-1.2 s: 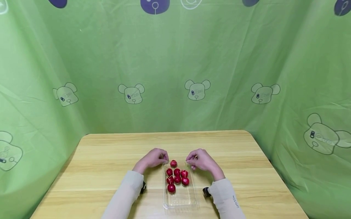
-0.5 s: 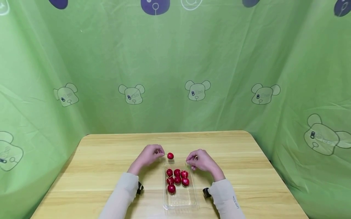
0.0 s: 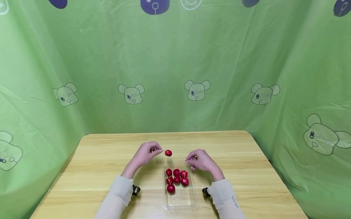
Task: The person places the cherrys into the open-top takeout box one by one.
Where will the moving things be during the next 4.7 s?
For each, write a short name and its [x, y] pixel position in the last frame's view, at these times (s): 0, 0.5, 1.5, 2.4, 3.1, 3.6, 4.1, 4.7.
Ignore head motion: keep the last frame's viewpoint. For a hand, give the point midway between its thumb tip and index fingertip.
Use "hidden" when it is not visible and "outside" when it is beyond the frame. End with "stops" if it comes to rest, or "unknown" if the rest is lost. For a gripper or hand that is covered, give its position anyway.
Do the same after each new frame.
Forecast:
red cherry with stem: [168, 153] [172, 162] [175, 177] [177, 181] [177, 182] [177, 182] stops
left hand: [171, 151] [174, 159] [178, 173] [180, 176] [180, 178] stops

